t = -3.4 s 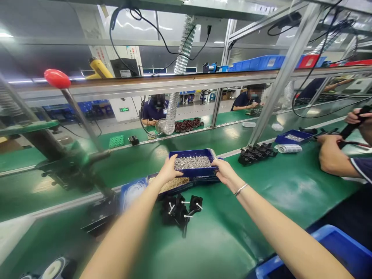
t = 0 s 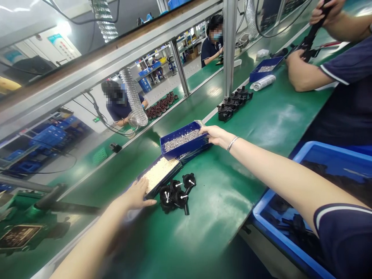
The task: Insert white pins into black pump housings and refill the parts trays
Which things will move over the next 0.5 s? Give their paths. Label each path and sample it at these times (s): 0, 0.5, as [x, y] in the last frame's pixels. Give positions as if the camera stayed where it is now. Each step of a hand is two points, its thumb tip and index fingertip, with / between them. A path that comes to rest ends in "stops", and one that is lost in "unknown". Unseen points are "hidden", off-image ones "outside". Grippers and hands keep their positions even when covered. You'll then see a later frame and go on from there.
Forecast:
left hand: [139, 203]/[134, 182] [148, 147]/[156, 148]

